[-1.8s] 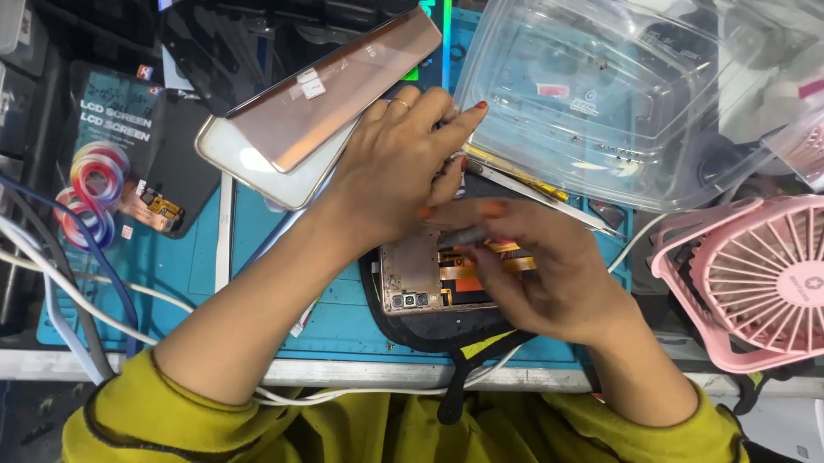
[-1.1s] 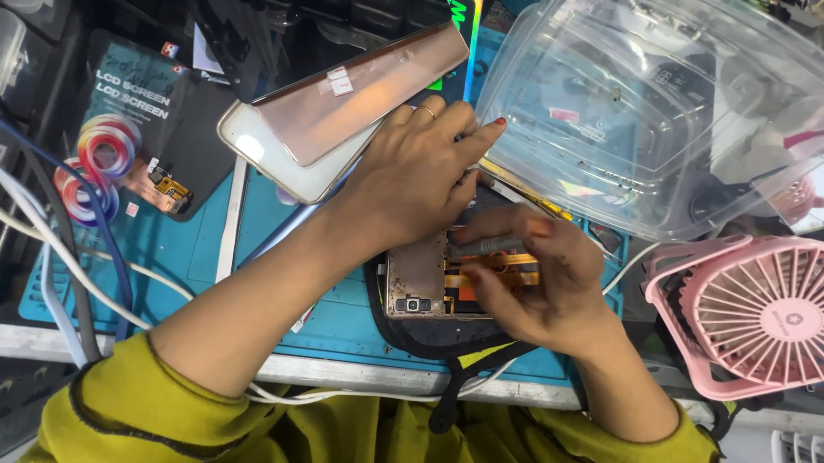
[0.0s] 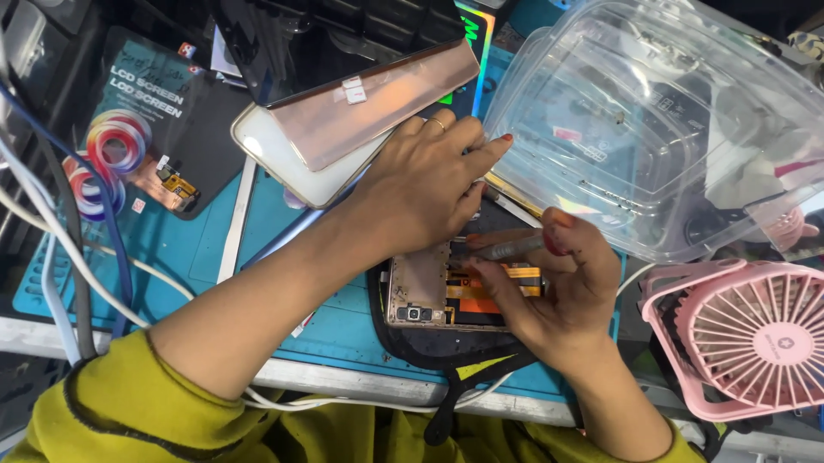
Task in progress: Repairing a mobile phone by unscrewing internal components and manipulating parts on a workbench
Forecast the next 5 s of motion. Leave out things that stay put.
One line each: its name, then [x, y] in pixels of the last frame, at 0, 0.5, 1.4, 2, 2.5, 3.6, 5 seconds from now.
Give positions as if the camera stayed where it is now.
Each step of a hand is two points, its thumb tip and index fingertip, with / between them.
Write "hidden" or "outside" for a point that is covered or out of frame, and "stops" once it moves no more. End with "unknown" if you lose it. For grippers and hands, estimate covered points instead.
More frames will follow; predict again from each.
silver precision screwdriver with red cap: [510, 248] [497, 291] [486, 300] [485, 322] [641, 275] [552, 233] [499, 229]
left hand: [483, 186]/[508, 139] [481, 186]/[509, 138] [481, 186]/[510, 139] [479, 186]/[509, 141] [477, 183]/[505, 145] [475, 172]/[507, 149] [475, 168]/[506, 150]
right hand: [483, 270]/[557, 232] [475, 304]/[547, 284] [462, 322]/[520, 294] [449, 340]/[456, 309] [603, 274]/[809, 323] [555, 216]/[625, 224] [498, 218]/[554, 224]

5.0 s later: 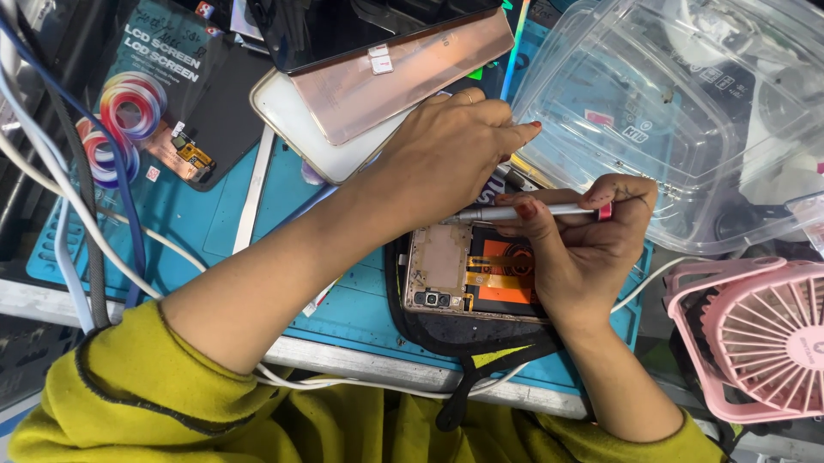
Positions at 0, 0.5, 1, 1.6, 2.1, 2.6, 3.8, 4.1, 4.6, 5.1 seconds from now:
silver precision screwdriver with red cap: [530, 211] [533, 212] [533, 212] [506, 205] [477, 198] [473, 201] hidden hidden [779, 184] [759, 174]
left hand: [504, 147]/[538, 129] [505, 147]/[538, 129] [502, 146]/[538, 131] [491, 151]/[530, 124] [495, 157]/[534, 134] [481, 156]/[530, 132] [490, 145]/[527, 133] [492, 147]/[531, 131] [505, 150]/[535, 132] [504, 150]/[536, 131]
right hand: [529, 199]/[591, 208] [534, 197]/[597, 209] [532, 201]/[593, 212] [460, 242]/[440, 230] [447, 216]/[466, 183] [451, 222]/[466, 185] [460, 228]/[475, 196] [486, 231]/[496, 212] [767, 162]/outside [740, 159]/[812, 164]

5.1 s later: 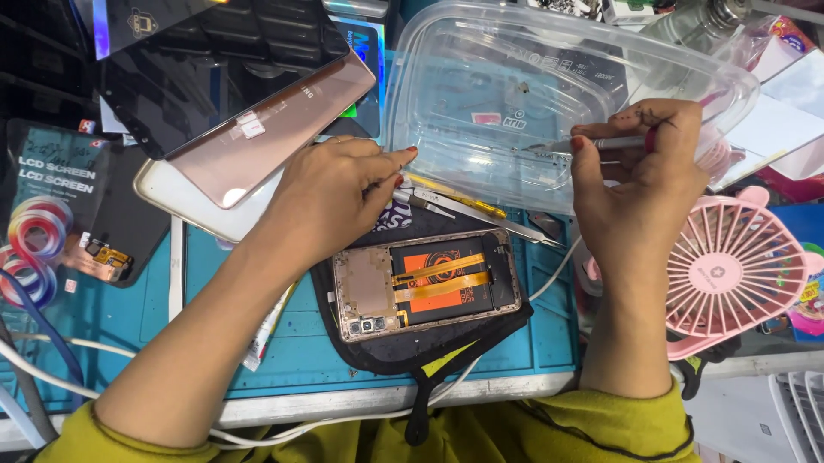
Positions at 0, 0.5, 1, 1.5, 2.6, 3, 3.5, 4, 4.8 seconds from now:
silver precision screwdriver with red cap: [595, 144] [592, 144] [571, 151] [524, 165] [516, 171] [512, 172] [508, 176] [490, 255] [427, 274]
left hand: [391, 176]/[414, 152] [392, 176]/[414, 153] [405, 183]/[416, 155] [424, 196]/[423, 158] [419, 182]/[423, 174] stops
right hand: [580, 135]/[626, 127] [582, 133]/[629, 124] [557, 139]/[619, 133] [519, 161]/[574, 142] [511, 169]/[570, 153] [505, 168]/[564, 156] [503, 171]/[562, 159] [476, 256]/[536, 203] [411, 280]/[448, 228]

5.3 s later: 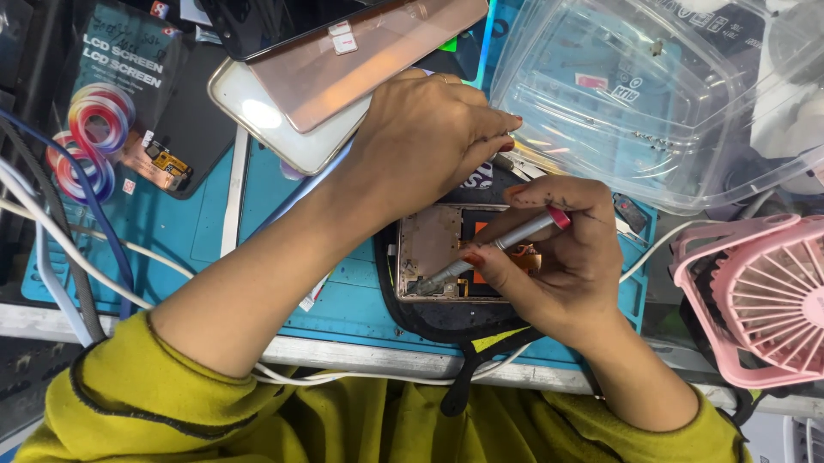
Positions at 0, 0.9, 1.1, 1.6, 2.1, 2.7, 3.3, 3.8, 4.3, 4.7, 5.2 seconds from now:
silver precision screwdriver with red cap: [496, 247] [494, 255] [498, 260] [461, 320] [439, 308] [439, 311] [441, 302] [441, 302] [460, 291] [692, 130] [665, 135]
left hand: [509, 142]/[514, 130] [510, 143]/[516, 130] [509, 144]/[516, 130] [509, 140]/[516, 132] [511, 139]/[516, 132] [511, 141]/[518, 133] [512, 141]/[518, 132] [513, 141]/[516, 131] [513, 143]/[516, 132] [525, 149]/[510, 140] [529, 157]/[513, 148]
right hand: [470, 257]/[526, 203] [475, 267]/[535, 218] [473, 276]/[532, 234] [464, 355]/[454, 348] [425, 334]/[446, 323] [441, 335]/[442, 337] [422, 332]/[456, 321] [421, 327]/[441, 313] [492, 291]/[601, 277] [664, 123]/[688, 133] [647, 120]/[815, 116]

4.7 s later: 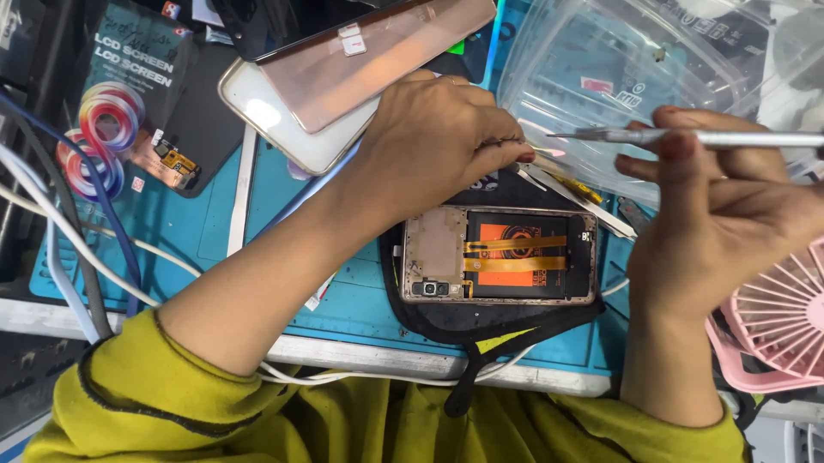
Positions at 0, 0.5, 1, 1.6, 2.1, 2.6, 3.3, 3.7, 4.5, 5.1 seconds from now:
silver precision screwdriver with red cap: [695, 138] [667, 142] [670, 141] [667, 142] [686, 172] [512, 213] [674, 140] [674, 140] [678, 145] [521, 212]
left hand: [529, 154]/[514, 145] [533, 162]/[517, 153] [530, 160]/[522, 144] [533, 152]/[528, 141] [517, 166]/[526, 130] [514, 162]/[526, 130] [526, 149]/[526, 142] [528, 149]/[529, 140] [524, 161]/[530, 130] [516, 166]/[530, 126]
right hand: [667, 130]/[691, 141] [650, 126]/[817, 125] [645, 121]/[797, 119] [646, 128]/[822, 130] [595, 169]/[759, 127] [484, 231]/[565, 151] [612, 141]/[774, 105] [653, 129]/[814, 127] [598, 152]/[764, 98] [491, 226]/[587, 141]

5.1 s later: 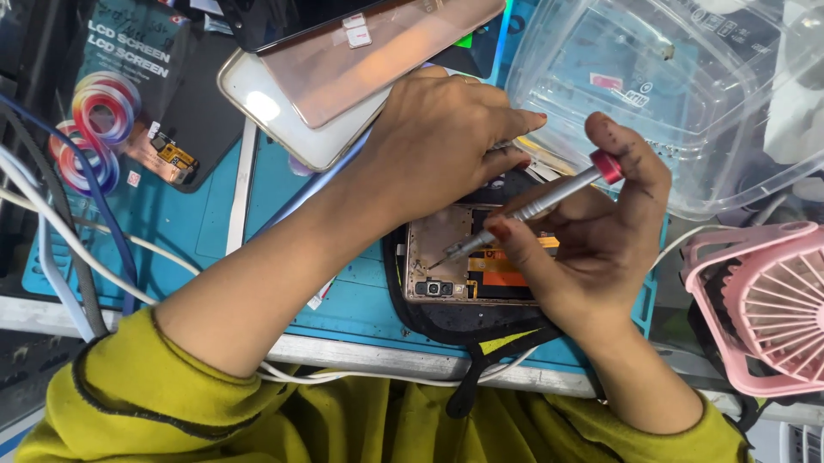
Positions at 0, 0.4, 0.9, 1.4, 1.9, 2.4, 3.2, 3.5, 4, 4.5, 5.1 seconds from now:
silver precision screwdriver with red cap: [530, 210] [520, 213] [457, 294] [466, 299] [454, 283] [450, 273] [455, 273] [454, 281] [471, 268] outside [799, 118]
left hand: [524, 162]/[539, 120] [522, 160]/[539, 120] [524, 160]/[537, 124] [523, 161]/[537, 126] [525, 160]/[535, 129] [523, 160]/[535, 128] [525, 161]/[537, 127] [526, 161]/[542, 127] [543, 157]/[551, 128] [542, 154]/[548, 127] [536, 155]/[546, 124]
right hand: [499, 224]/[601, 137] [491, 230]/[587, 147] [448, 299]/[487, 308] [439, 305]/[488, 294] [447, 299]/[471, 304] [441, 295]/[467, 290] [446, 289]/[483, 282] [451, 294]/[453, 288] [432, 301]/[459, 288] outside [769, 113]/outside

